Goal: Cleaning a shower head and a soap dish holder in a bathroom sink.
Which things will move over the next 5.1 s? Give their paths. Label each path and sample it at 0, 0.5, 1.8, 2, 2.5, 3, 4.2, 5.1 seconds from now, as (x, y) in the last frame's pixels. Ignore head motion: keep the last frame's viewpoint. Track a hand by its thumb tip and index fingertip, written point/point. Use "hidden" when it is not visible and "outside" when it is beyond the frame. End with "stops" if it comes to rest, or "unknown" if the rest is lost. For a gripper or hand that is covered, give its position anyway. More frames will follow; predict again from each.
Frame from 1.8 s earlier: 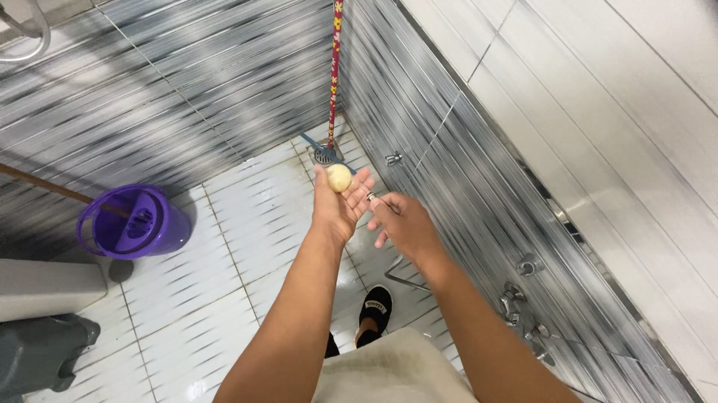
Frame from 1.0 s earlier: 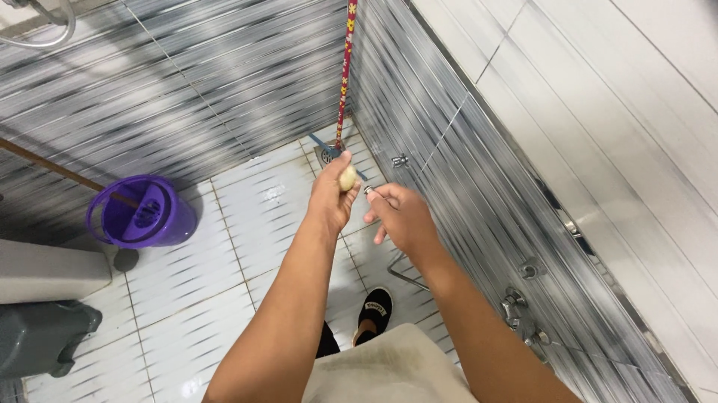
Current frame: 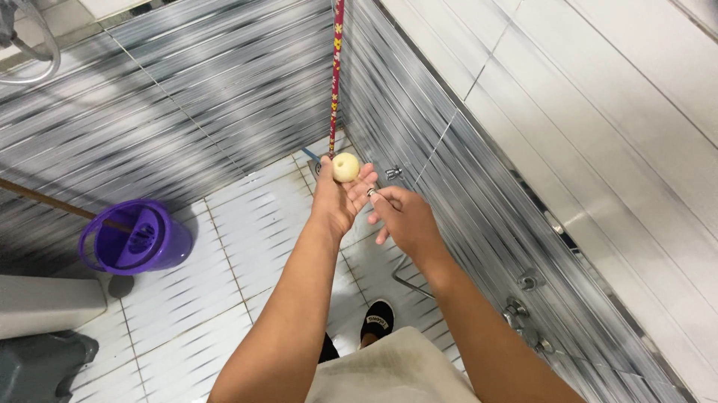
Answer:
cream ball-shaped knob with a hole: (346, 167) (327, 142) (312, 157) (345, 160) (371, 169) (367, 204) (362, 201) (400, 242)
flexible metal shower hose: (396, 275) (365, 252) (354, 254) (387, 267) (430, 295) (434, 291) (427, 310) (427, 296)
left hand: (322, 158)/(358, 164) (326, 136)/(323, 123) (321, 162)/(313, 140) (334, 149)/(345, 147) (383, 172)/(368, 153) (382, 207)/(366, 198) (333, 198)/(389, 199) (408, 226)/(412, 215)
right hand: (374, 196)/(369, 202) (344, 161)/(345, 167) (345, 181)/(348, 172) (376, 192)/(380, 186) (422, 203)/(421, 197) (426, 211)/(423, 205) (405, 233)/(400, 230) (429, 214)/(427, 208)

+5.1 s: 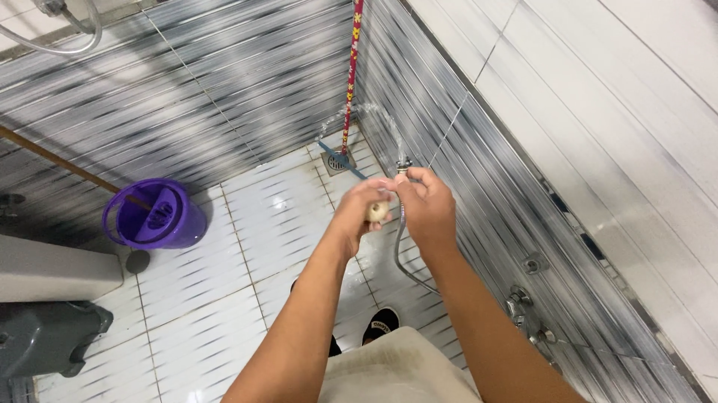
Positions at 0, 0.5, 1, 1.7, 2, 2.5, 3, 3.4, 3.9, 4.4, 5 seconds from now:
cream ball-shaped knob with a hole: (377, 210) (400, 240) (398, 245) (399, 253) (394, 250) (354, 233) (346, 237) (366, 244) (361, 251) (313, 250) (195, 264)
flexible metal shower hose: (397, 259) (419, 258) (419, 252) (428, 259) (423, 255) (378, 240) (379, 251) (433, 265) (420, 258) (379, 277) (305, 282)
chrome mixer tap lever: (532, 328) (532, 328) (517, 302) (526, 307) (527, 305) (497, 311) (497, 311) (497, 311) (497, 311) (497, 311) hidden
left hand: (384, 194)/(390, 185) (414, 225)/(416, 229) (411, 222)/(410, 232) (411, 231)/(413, 242) (403, 228)/(407, 239) (362, 212)/(367, 219) (356, 213)/(364, 220) (379, 224)/(388, 231) (369, 231)/(376, 236) (310, 241)/(314, 233) (178, 262)/(197, 263)
right hand: (399, 179)/(400, 176) (410, 197)/(409, 191) (472, 297)/(502, 292) (468, 326)/(512, 308) (477, 322)/(511, 310) (391, 262)/(399, 248) (376, 256)/(376, 253) (450, 263)/(453, 259) (427, 258)/(428, 253) (385, 265)/(382, 263) (290, 239)/(287, 234)

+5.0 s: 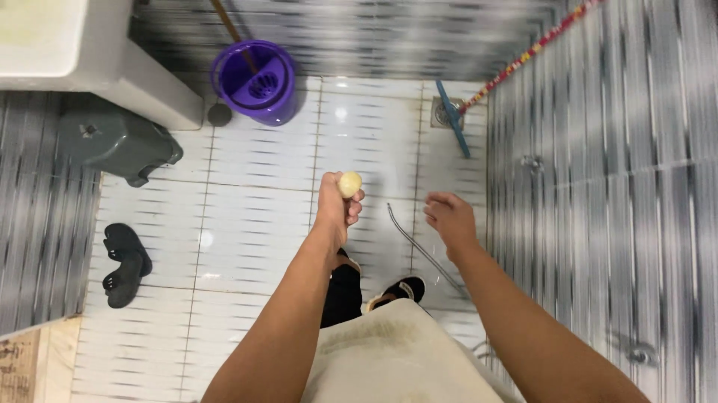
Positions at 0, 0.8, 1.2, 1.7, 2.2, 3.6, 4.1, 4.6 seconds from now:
cream ball-shaped knob with a hole: (349, 184) (79, 98) outside outside outside outside stops
left hand: (337, 174)/(353, 185) (26, 89)/(71, 97) outside outside outside outside outside outside
right hand: (432, 205)/(429, 198) (66, 91)/(68, 82) outside outside outside outside outside outside/(5, 4)

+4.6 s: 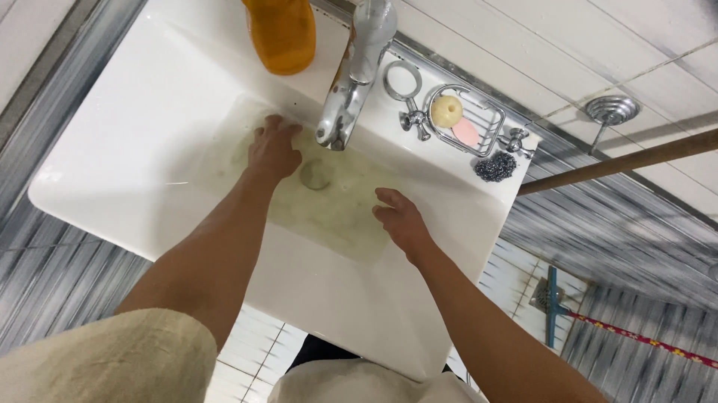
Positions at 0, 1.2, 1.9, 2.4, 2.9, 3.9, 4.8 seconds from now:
cream ball-shaped knob with a hole: hidden (430, 263) outside outside outside outside outside
left hand: (292, 157)/(300, 126) (426, 232)/(437, 249) outside outside outside outside outside
right hand: (376, 209)/(378, 191) (480, 306)/(471, 278) outside outside outside outside outside

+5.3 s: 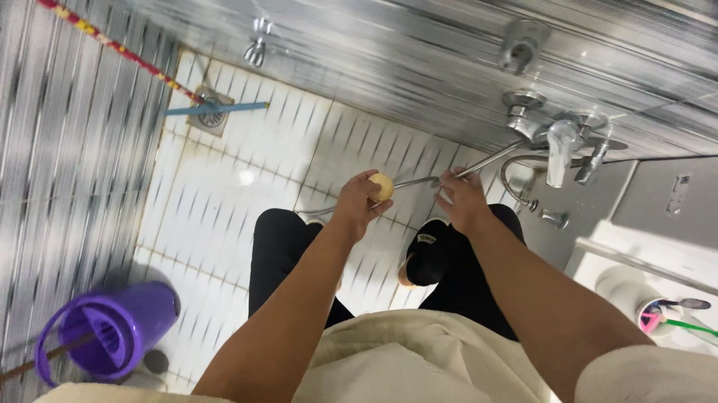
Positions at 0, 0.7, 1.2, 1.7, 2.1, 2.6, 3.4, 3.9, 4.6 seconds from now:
cream ball-shaped knob with a hole: (380, 187) (343, 208) (321, 168) (305, 195) (311, 243) (316, 256) (297, 269) (329, 312) (251, 320)
flexible metal shower hose: (415, 182) (387, 191) (394, 200) (392, 207) (386, 253) (375, 261) (369, 258) (377, 284) (375, 266)
chrome mixer tap lever: (560, 153) (560, 153) (560, 153) (560, 153) (526, 186) (517, 204) (522, 198) (488, 226) (488, 226)
left hand: (376, 185)/(376, 172) (329, 202)/(349, 205) (307, 170)/(331, 157) (292, 200)/(312, 182) (294, 251)/(314, 231) (299, 264)/(309, 236) (278, 278)/(291, 249) (307, 318)/(325, 287) (210, 317)/(237, 283)
right hand: (444, 178)/(453, 173) (392, 189)/(396, 186) (475, 213)/(468, 222) (517, 220)/(508, 227) (514, 198)/(509, 193) (505, 211)/(507, 217) (514, 206)/(512, 205) (355, 247)/(346, 238) (291, 323)/(278, 306)

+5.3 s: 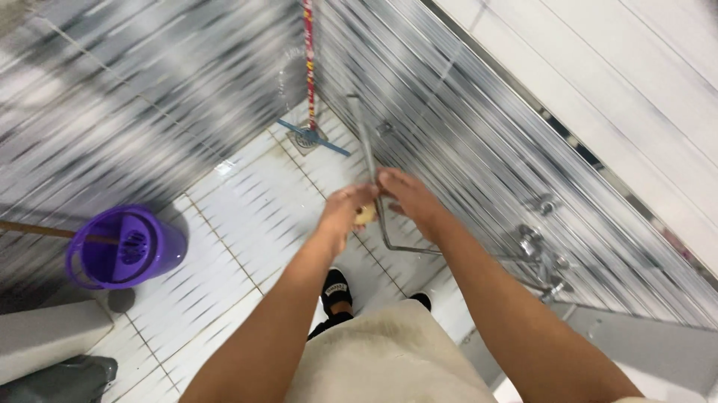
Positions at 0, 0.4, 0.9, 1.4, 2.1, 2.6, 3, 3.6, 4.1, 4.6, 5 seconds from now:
cream ball-shaped knob with a hole: (363, 213) (335, 199) (250, 110) (213, 114) (218, 133) (215, 130) (205, 133) (215, 137) (228, 143) (216, 145) (209, 140)
flexible metal shower hose: (388, 244) (370, 231) (364, 227) (350, 221) (341, 223) (343, 226) (346, 231) (352, 235) (352, 231) stops
left hand: (373, 189)/(375, 190) (341, 181)/(344, 179) (230, 108)/(256, 103) (186, 124)/(226, 103) (203, 128)/(206, 116) (210, 132)/(216, 120) (189, 136)/(225, 117) (199, 139)/(223, 130) (226, 145)/(219, 129) (196, 143)/(227, 134) (183, 137)/(218, 131)
right hand: (383, 177)/(374, 178) (335, 119)/(332, 114) (287, 136)/(291, 129) (260, 143)/(262, 141) (243, 146)/(248, 143) (248, 149)/(251, 146) (249, 156)/(254, 149) (265, 155)/(266, 154) (271, 156)/(273, 151) (272, 160)/(272, 155) (266, 160)/(267, 154)

